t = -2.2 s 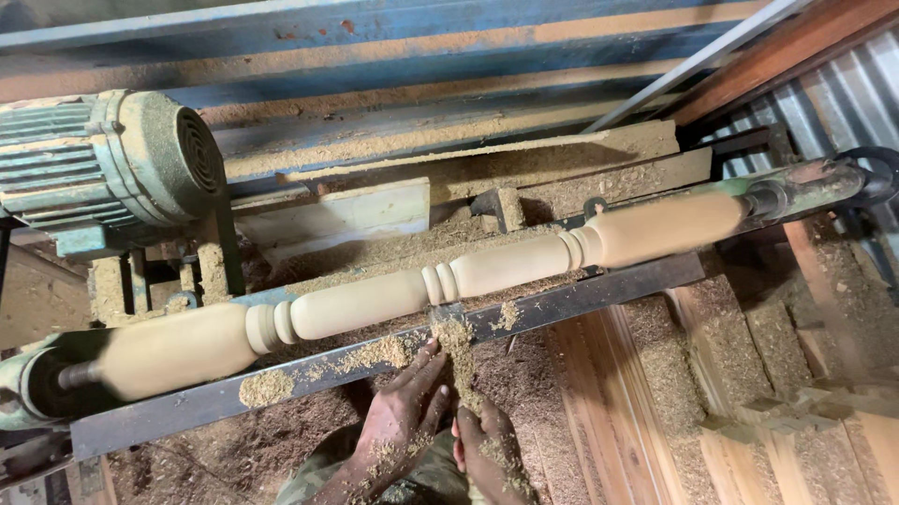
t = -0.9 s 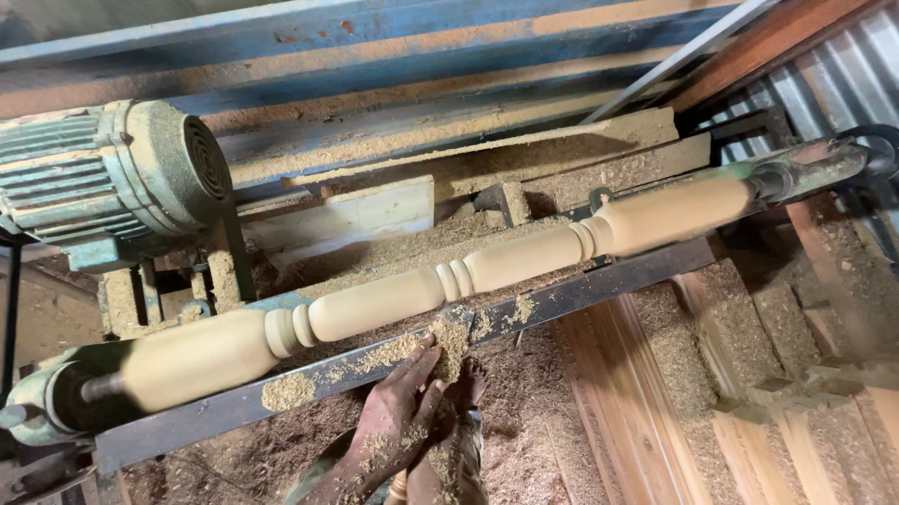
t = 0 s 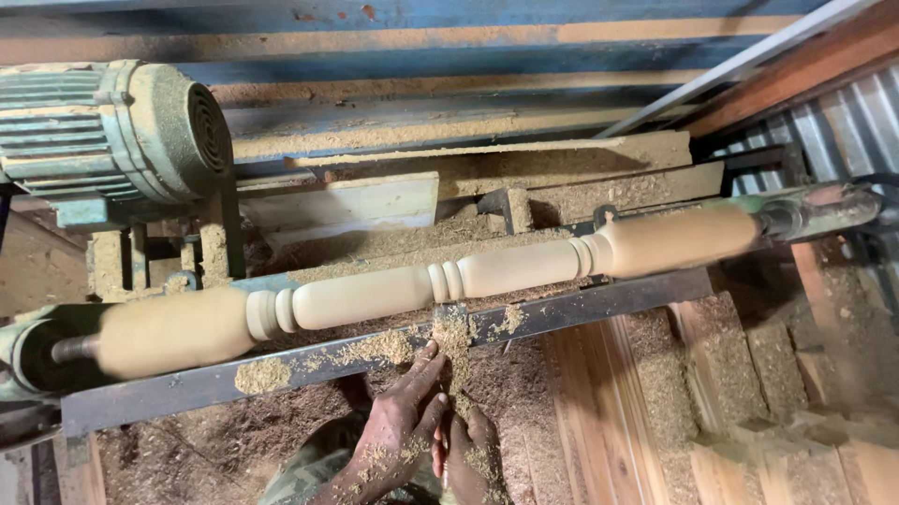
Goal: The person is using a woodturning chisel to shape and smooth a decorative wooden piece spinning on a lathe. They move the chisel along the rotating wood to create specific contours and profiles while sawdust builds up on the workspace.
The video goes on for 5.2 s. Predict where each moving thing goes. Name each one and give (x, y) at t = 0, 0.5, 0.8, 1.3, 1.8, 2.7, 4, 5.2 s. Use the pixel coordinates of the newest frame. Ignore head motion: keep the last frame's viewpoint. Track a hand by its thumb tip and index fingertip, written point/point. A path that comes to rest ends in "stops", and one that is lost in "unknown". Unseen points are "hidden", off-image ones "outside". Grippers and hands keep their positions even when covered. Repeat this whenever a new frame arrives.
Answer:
flat woodturning chisel with wooden handle: (454, 376) (467, 371) (484, 357) (486, 353) (481, 368) (536, 384) (679, 333) (657, 315)
left hand: (442, 399)/(438, 353) (450, 405)/(444, 358) (462, 409)/(449, 360) (470, 405)/(453, 354) (463, 408)/(450, 353) (520, 430)/(513, 374) (689, 332)/(693, 301) (716, 319)/(698, 291)
right hand: (475, 409)/(446, 433) (478, 410)/(473, 412) (497, 378)/(506, 358) (502, 374)/(507, 359) (488, 392)/(491, 394) (542, 416)/(547, 412) (665, 371)/(652, 371) (610, 355)/(592, 353)

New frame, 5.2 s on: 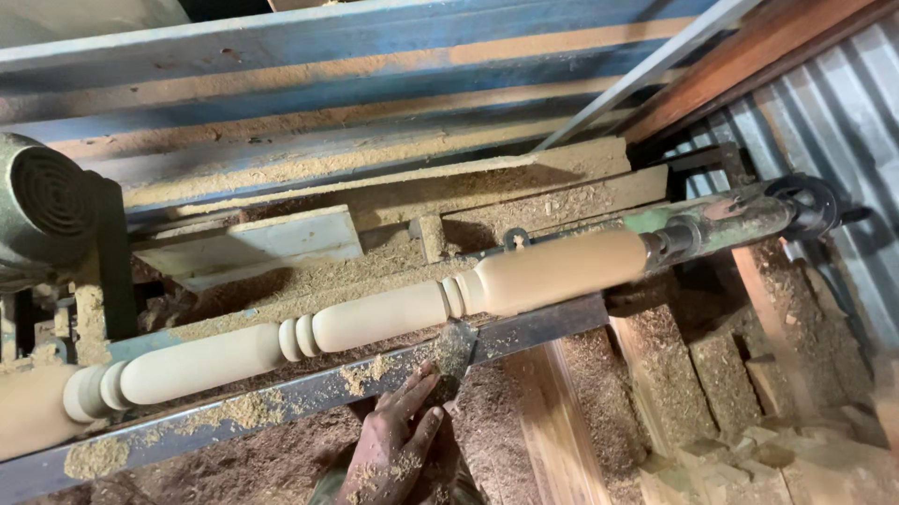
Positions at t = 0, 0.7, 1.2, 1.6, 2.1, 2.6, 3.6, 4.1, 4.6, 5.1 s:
flat woodturning chisel with wooden handle: (444, 384) (452, 384) (465, 388) (451, 389) (443, 400) (439, 398) (449, 396) (457, 391) (460, 389) (449, 395)
left hand: (439, 411)/(437, 372) (444, 424)/(439, 379) (420, 382)/(441, 387) (404, 379)/(418, 405) (398, 383)/(414, 407) (394, 382)/(411, 409) (408, 376)/(417, 409) (414, 375)/(425, 408) (411, 378)/(431, 402) (401, 379)/(426, 398)
right hand: (426, 422)/(408, 419) (466, 416)/(449, 405) (476, 401)/(473, 396) (472, 413)/(465, 398) (461, 427)/(466, 404) (442, 447)/(458, 414) (461, 430)/(469, 404) (475, 412)/(477, 390) (485, 416)/(484, 395) (466, 427)/(469, 421)

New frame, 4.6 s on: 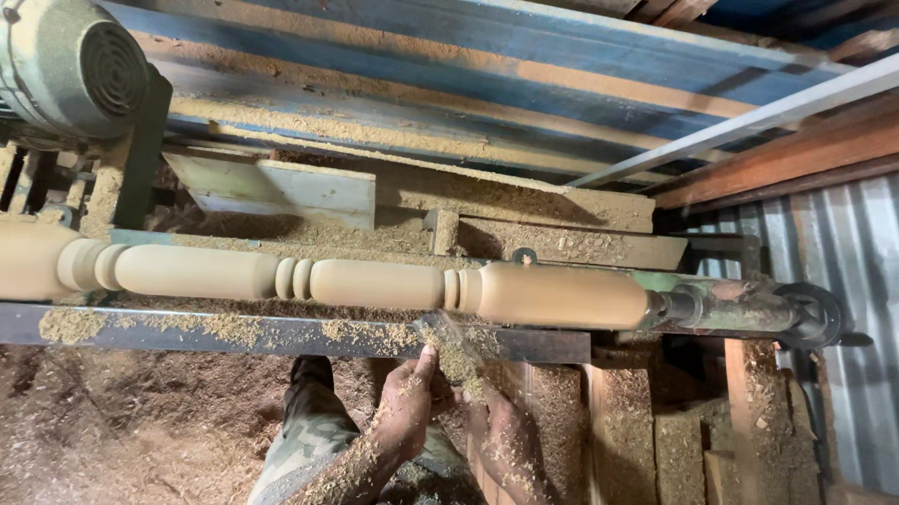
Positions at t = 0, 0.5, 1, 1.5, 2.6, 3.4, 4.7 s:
flat woodturning chisel with wooden handle: (465, 375) (452, 377) (437, 379) (435, 379) (455, 391) (470, 399) (477, 396)
left hand: (425, 350)/(437, 378) (416, 347)/(433, 372) (407, 344)/(411, 377) (406, 345)/(408, 381) (444, 368)/(446, 396) (455, 419)/(456, 408) (472, 384)/(473, 404)
right hand: (480, 407)/(483, 388) (456, 413)/(460, 408) (436, 418)/(447, 401) (432, 414)/(445, 406) (432, 426)/(410, 434) (448, 440)/(416, 446) (456, 435)/(459, 430)

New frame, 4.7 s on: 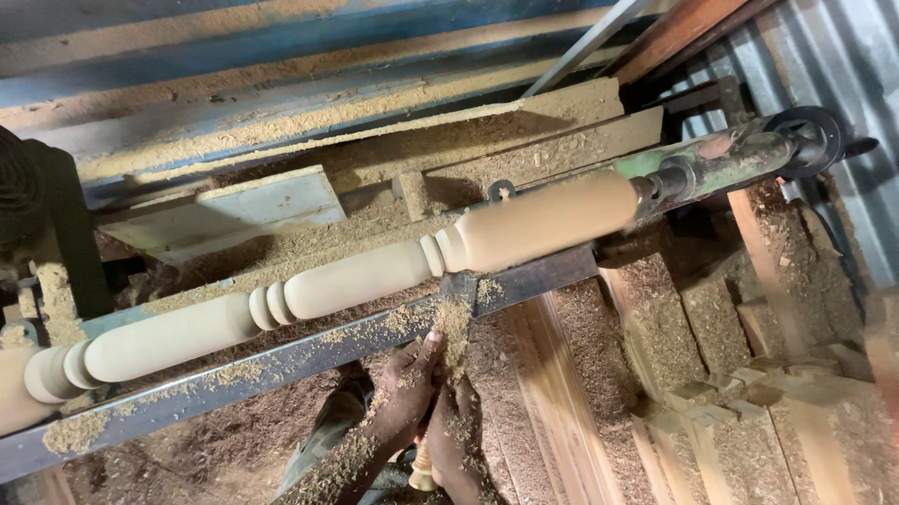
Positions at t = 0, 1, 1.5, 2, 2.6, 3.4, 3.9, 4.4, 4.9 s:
flat woodturning chisel with wooden handle: (451, 351) (447, 346) (462, 339) (461, 326) (456, 332) (435, 357) (437, 354) (448, 341) (454, 338)
left hand: (432, 343)/(441, 362) (431, 355)/(438, 365) (411, 336)/(427, 338) (398, 332)/(422, 346) (396, 334)/(418, 347) (392, 339)/(407, 372) (397, 343)/(413, 365) (400, 342)/(421, 353) (405, 341)/(422, 354)
right hand: (446, 394)/(454, 386) (442, 390)/(443, 378) (490, 365)/(494, 338) (507, 336)/(496, 318) (500, 350)/(503, 338) (441, 386)/(457, 387) (454, 379)/(462, 372) (475, 355)/(476, 346) (484, 350)/(487, 334)

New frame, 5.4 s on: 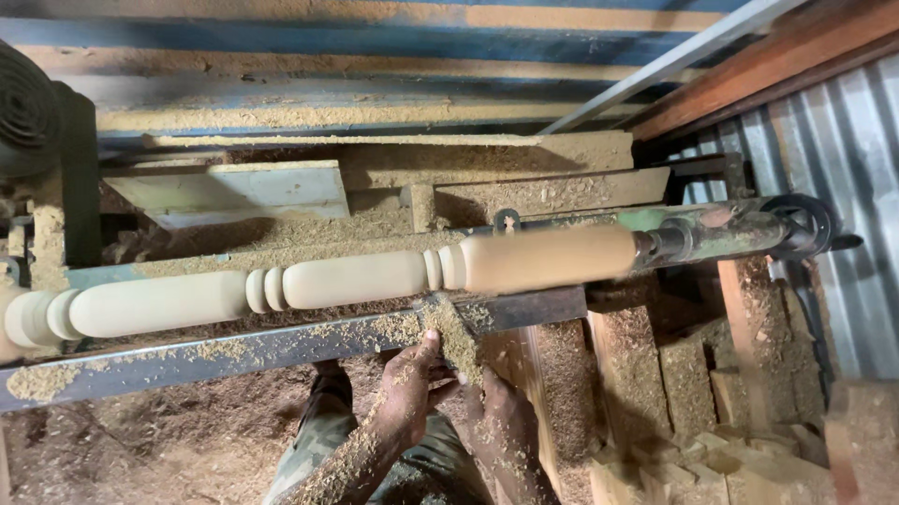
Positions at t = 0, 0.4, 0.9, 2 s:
flat woodturning chisel with wooden handle: (462, 355) (457, 361) (452, 373) (444, 372)
left hand: (430, 336)/(445, 356) (428, 336)/(438, 363) (432, 339)/(436, 372) (427, 339)/(429, 374)
right hand: (470, 381)/(486, 369) (459, 393)/(470, 389) (446, 410)/(452, 400) (435, 409)/(433, 406)

